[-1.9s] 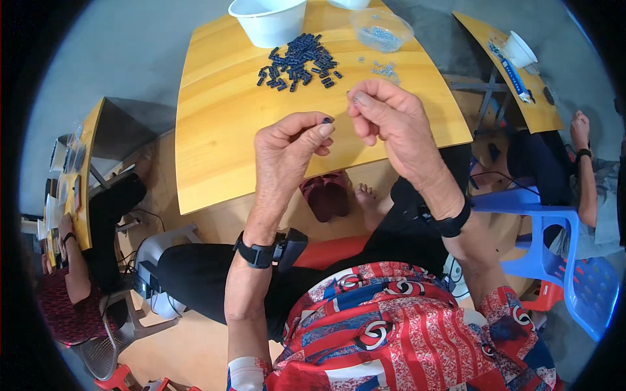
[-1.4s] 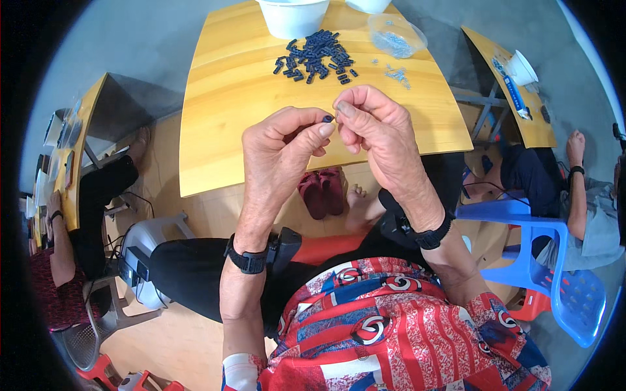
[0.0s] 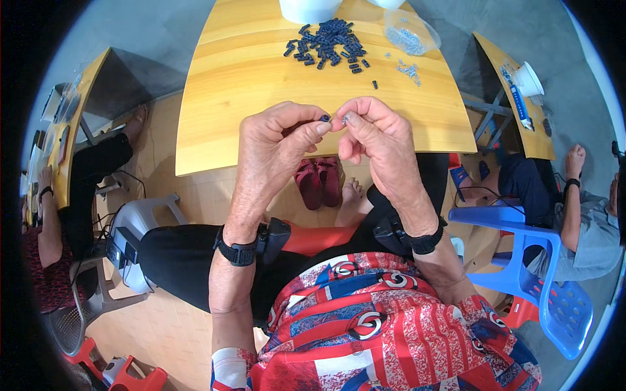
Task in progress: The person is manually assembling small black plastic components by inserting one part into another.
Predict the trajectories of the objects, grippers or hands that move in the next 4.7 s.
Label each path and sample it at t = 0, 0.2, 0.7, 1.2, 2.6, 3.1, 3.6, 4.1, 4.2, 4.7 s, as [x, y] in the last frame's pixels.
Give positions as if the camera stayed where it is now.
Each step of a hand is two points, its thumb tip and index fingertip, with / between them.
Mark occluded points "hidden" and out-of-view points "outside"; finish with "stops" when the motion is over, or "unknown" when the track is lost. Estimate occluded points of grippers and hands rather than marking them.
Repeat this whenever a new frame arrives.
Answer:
small black plastic housing: [325, 118] [324, 120] [331, 127] [332, 134] hidden [334, 128] [336, 132] stops
left hand: [322, 128]/[322, 118] [321, 129]/[321, 120] [327, 136]/[325, 127] [326, 144]/[326, 136] [324, 136]/[326, 135] [330, 133]/[334, 131] [332, 138]/[337, 136] stops
right hand: [350, 115]/[339, 118] [348, 121]/[338, 122] [344, 125]/[338, 108] [341, 133]/[335, 114] [341, 138]/[333, 132] [348, 124]/[343, 122] [344, 129]/[338, 127] [347, 133]/[340, 127] [346, 132]/[340, 127] [343, 130]/[339, 127]

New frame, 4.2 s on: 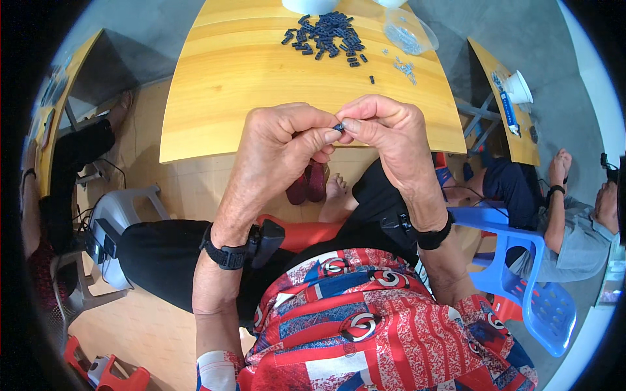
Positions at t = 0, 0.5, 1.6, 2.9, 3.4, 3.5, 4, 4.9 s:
small black plastic housing: [338, 127] [336, 126] [307, 96] [321, 114] [319, 114] [319, 115] [318, 116] [310, 108]
small black plastic insert: [372, 79] [372, 79] hidden [329, 107] [325, 109] [327, 109] [325, 110] [311, 103]
left hand: [333, 135]/[339, 130] [333, 132]/[337, 128] [302, 101]/[308, 100] [315, 121]/[319, 118] [314, 122]/[319, 118] [314, 122]/[319, 118] [313, 122]/[317, 118] [307, 114]/[312, 113]
right hand: [346, 123]/[339, 118] [342, 121]/[339, 118] [375, 77]/[377, 77] [333, 106]/[326, 102] [333, 107]/[331, 103] [333, 109]/[331, 103] [331, 112]/[332, 104] [321, 108]/[312, 99]

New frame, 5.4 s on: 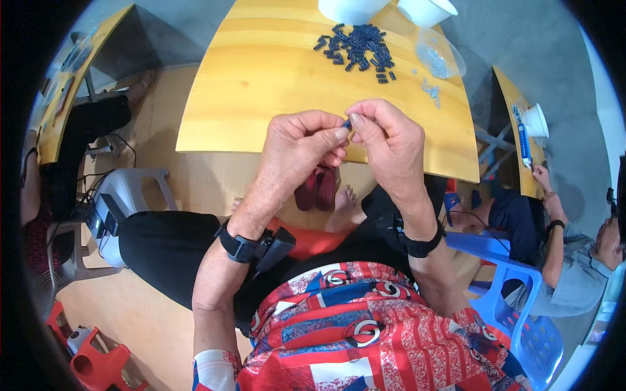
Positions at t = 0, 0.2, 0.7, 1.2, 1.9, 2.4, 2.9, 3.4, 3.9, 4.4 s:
small black plastic housing: [346, 125] [351, 130] [369, 121] [348, 124] [348, 131] [351, 133] [348, 136] [354, 141] [351, 147] hidden
small black plastic insert: [348, 122] [352, 128] [351, 122] [349, 118] [348, 127] [352, 128] [349, 129] [355, 139] hidden hidden
left hand: [342, 130]/[346, 132] [348, 134]/[353, 135] [364, 128]/[371, 129] [345, 132]/[351, 130] [341, 135]/[348, 136] [341, 136]/[353, 141] [345, 141]/[354, 150] [351, 147]/[359, 159] [349, 151]/[359, 160] [347, 151]/[356, 163]
right hand: [355, 121]/[354, 116] [362, 124]/[363, 121] [378, 114]/[380, 111] [361, 119]/[358, 114] [343, 149]/[352, 123] [348, 147]/[355, 122] [346, 151]/[353, 118] [352, 155]/[368, 142] [349, 162]/[368, 153] [346, 164]/[362, 158]

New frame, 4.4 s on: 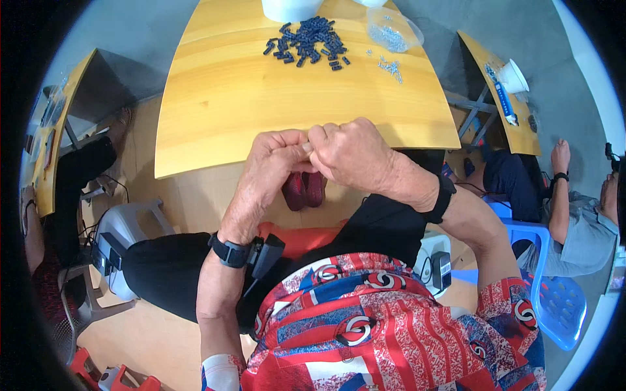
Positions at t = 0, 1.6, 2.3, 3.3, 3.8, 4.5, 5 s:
small black plastic housing: hidden [291, 125] [298, 120] [310, 117] [313, 109] [316, 109] hidden
small black plastic insert: hidden [291, 123] [298, 115] [312, 115] [316, 105] hidden hidden
left hand: [309, 144]/[320, 154] [288, 132]/[301, 135] [291, 127]/[301, 126] [310, 121]/[316, 128] [313, 117]/[319, 122] [316, 115]/[324, 118] [325, 114]/[334, 123]
right hand: [312, 156]/[326, 147] [293, 142]/[310, 130] [301, 133]/[312, 120] [320, 111]/[321, 110] [321, 116]/[330, 110] [321, 122]/[334, 115] [330, 125]/[342, 119]

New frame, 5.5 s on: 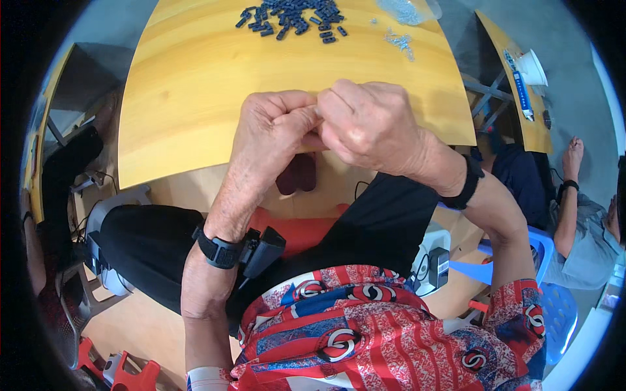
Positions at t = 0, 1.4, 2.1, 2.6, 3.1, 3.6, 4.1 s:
small black plastic housing: hidden [471, 151] [404, 187] [399, 182] [472, 156] hidden hidden
small black plastic insert: hidden [475, 150] [409, 189] [403, 184] [474, 158] hidden hidden
left hand: [318, 111]/[332, 119] [296, 100]/[304, 100] [363, 131]/[367, 123] [351, 122]/[353, 115] [329, 118]/[332, 110] [333, 129]/[336, 123] [279, 100]/[281, 92]
right hand: [325, 130]/[339, 121] [463, 152]/[461, 150] [417, 116]/[411, 111] [391, 190]/[397, 179] [458, 167]/[454, 161] [466, 143]/[465, 139] [377, 45]/[369, 36]

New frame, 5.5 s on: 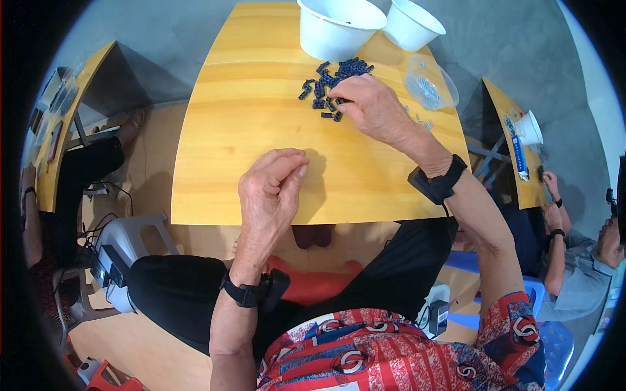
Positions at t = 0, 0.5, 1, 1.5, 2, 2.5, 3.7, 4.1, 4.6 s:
left hand: [300, 171]/[302, 163] [299, 170]/[302, 164] [301, 171]/[304, 164] [302, 169]/[304, 162] [303, 168]/[305, 163] [303, 163]/[305, 156] [355, 166]/[361, 163] [360, 173]/[366, 163] [349, 177]/[358, 168]
right hand: [343, 107]/[335, 98] [310, 84]/[307, 80] [313, 85]/[311, 85] [308, 84]/[310, 85] [310, 90]/[308, 88] [307, 91]/[308, 89] [383, 169]/[379, 162] stops

